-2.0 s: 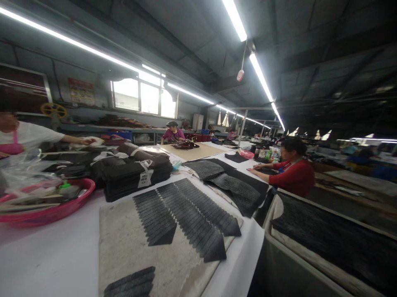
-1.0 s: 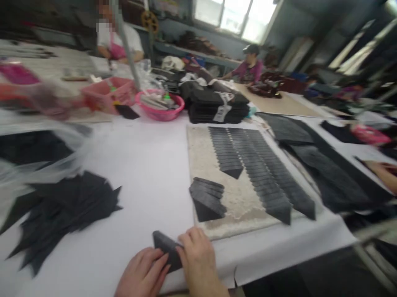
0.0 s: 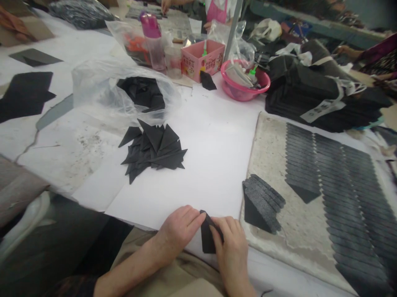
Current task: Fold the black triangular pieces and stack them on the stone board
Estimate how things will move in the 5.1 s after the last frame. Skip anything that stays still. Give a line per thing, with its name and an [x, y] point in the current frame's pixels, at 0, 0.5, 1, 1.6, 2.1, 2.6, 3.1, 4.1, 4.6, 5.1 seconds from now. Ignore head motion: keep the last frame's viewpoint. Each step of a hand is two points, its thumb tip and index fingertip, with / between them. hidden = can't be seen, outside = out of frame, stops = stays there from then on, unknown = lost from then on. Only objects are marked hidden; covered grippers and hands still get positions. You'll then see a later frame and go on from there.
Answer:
left hand: [202, 223]/[208, 218] [199, 220]/[206, 214] [199, 221]/[204, 216] [198, 220]/[203, 216] [195, 223]/[203, 213] [193, 224]/[203, 214] [197, 228]/[205, 220] [205, 241]/[215, 230] [206, 231]/[213, 223] [207, 238]/[215, 229]
right hand: [215, 225]/[211, 222] [214, 230]/[208, 223] [213, 230]/[206, 220] [213, 231]/[206, 220] [210, 227]/[204, 218] [216, 231]/[211, 225] [216, 232]/[210, 223] [226, 248]/[220, 241] [223, 238]/[218, 234] [229, 246]/[220, 235]

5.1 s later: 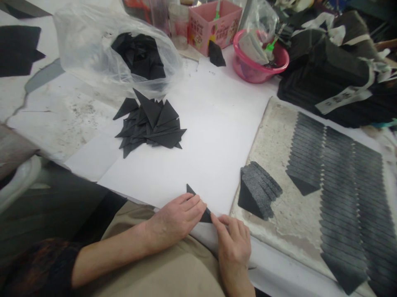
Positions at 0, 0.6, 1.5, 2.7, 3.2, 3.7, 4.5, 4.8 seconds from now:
black triangular piece: [200, 208] [199, 206] [197, 204] [199, 207] [200, 206] [201, 208] [199, 220] [199, 224]
left hand: [199, 216]/[207, 209] [205, 222]/[214, 215] [204, 225]/[216, 219] [200, 223]/[209, 214] [200, 223]/[209, 214] [194, 218]/[204, 210] [204, 212]/[204, 212] [202, 215]/[198, 219]
right hand: [220, 226]/[212, 216] [222, 228]/[217, 224] [223, 232]/[218, 222] [223, 226]/[221, 227] [225, 232]/[222, 220] [225, 240]/[221, 225] [210, 224]/[211, 228] [210, 226]/[203, 226]

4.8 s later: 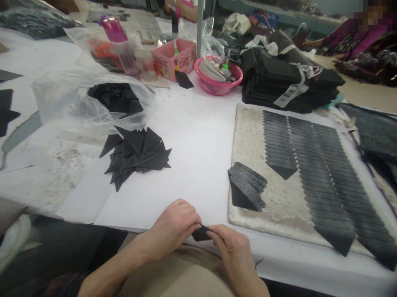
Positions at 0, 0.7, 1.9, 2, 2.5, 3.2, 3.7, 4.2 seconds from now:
black triangular piece: [200, 233] [162, 162] [156, 161] stops
black triangular piece: [243, 196] [239, 196] [209, 222] [208, 227] [205, 226] stops
left hand: [200, 223]/[198, 229] [143, 173]/[145, 171] [195, 219]/[201, 203] [196, 217]/[203, 212] [194, 218]/[196, 219] [189, 218]/[195, 212] stops
right hand: [210, 232]/[205, 234] [246, 197]/[246, 198] [218, 231]/[215, 220] [220, 232]/[214, 224] [207, 220]/[206, 218] [209, 223]/[203, 221] [207, 225]/[200, 217] [208, 227]/[200, 216]

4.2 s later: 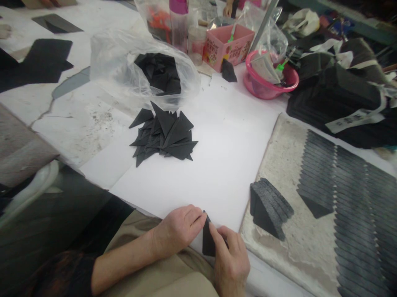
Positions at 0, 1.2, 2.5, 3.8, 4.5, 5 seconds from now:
left hand: [202, 221]/[206, 217] [196, 222]/[206, 215] [199, 229]/[211, 222] [208, 242]/[218, 234] [216, 249]/[224, 243] [217, 253]/[226, 248]
right hand: [217, 240]/[211, 225] [212, 230]/[207, 217] [218, 238]/[213, 230] [228, 256]/[223, 247] [231, 261]/[226, 252] [233, 262]/[229, 257]

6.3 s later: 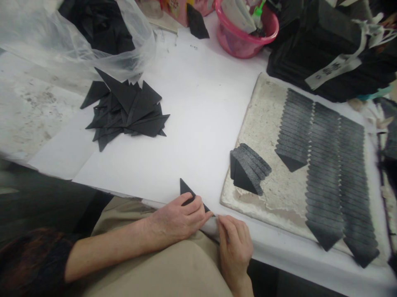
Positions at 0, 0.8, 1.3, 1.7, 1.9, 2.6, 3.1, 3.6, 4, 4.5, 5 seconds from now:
black triangular piece: [192, 197] [193, 199] [190, 200] [200, 218] [203, 221] [195, 216] [183, 186] [153, 125] stops
black triangular piece: [244, 177] [244, 177] [244, 177] [244, 177] [244, 177] [244, 177] [244, 177] [245, 173] [245, 173] [247, 177] [289, 190]
left hand: [200, 218]/[213, 213] [195, 217]/[204, 211] [207, 212]/[206, 211] [206, 220]/[202, 222] [205, 218]/[199, 222] [188, 207]/[183, 213] [159, 177]/[153, 185] [129, 147]/[124, 135] [225, 188]/[233, 183] [227, 187]/[235, 180] [229, 186]/[237, 180]
right hand: [221, 224]/[219, 218] [214, 218]/[216, 217] [215, 224]/[215, 223] [214, 224]/[211, 227] [215, 222]/[213, 230] [210, 213]/[212, 223] [230, 193]/[223, 194] [247, 175]/[257, 174] [251, 179]/[259, 173] [257, 183]/[267, 177] [308, 201]/[310, 195]

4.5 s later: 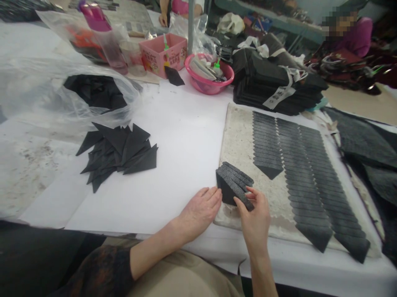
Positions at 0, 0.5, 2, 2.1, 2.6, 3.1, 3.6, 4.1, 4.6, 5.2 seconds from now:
black triangular piece: [233, 191] [267, 197] [196, 237] [195, 236] [195, 236] [195, 235] [195, 236] [192, 235] [191, 234] [188, 232]
left hand: [216, 205]/[222, 197] [217, 204]/[223, 196] [194, 222]/[195, 222] [190, 220]/[192, 220] [187, 225]/[190, 221] [187, 226]/[190, 221] [187, 227]/[189, 222] [185, 226]/[188, 222] [181, 228]/[185, 220] [176, 227]/[183, 213]
right hand: [239, 196]/[247, 189] [278, 204]/[280, 199] [201, 226]/[198, 223] [200, 226]/[199, 223] [202, 228]/[196, 227] [201, 229]/[194, 223] [201, 230]/[194, 224] [198, 228]/[191, 223] [196, 227]/[189, 221] [193, 226]/[187, 220]

